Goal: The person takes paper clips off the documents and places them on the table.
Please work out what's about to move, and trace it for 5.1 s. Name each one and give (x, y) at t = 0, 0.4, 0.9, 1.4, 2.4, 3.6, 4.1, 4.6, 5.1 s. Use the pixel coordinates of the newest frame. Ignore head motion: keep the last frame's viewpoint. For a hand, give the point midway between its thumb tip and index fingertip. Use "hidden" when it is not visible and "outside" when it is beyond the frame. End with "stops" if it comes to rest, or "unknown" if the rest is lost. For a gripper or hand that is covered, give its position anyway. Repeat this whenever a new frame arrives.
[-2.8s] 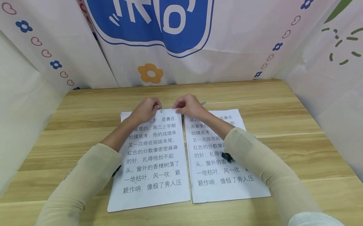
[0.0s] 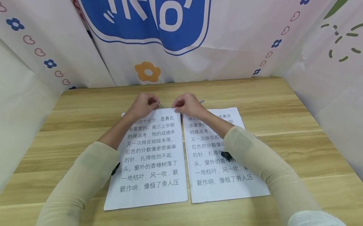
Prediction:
left hand: (154, 104) (155, 104) (156, 104) (157, 105) (158, 105) (158, 107) (153, 106) (146, 109) (139, 110)

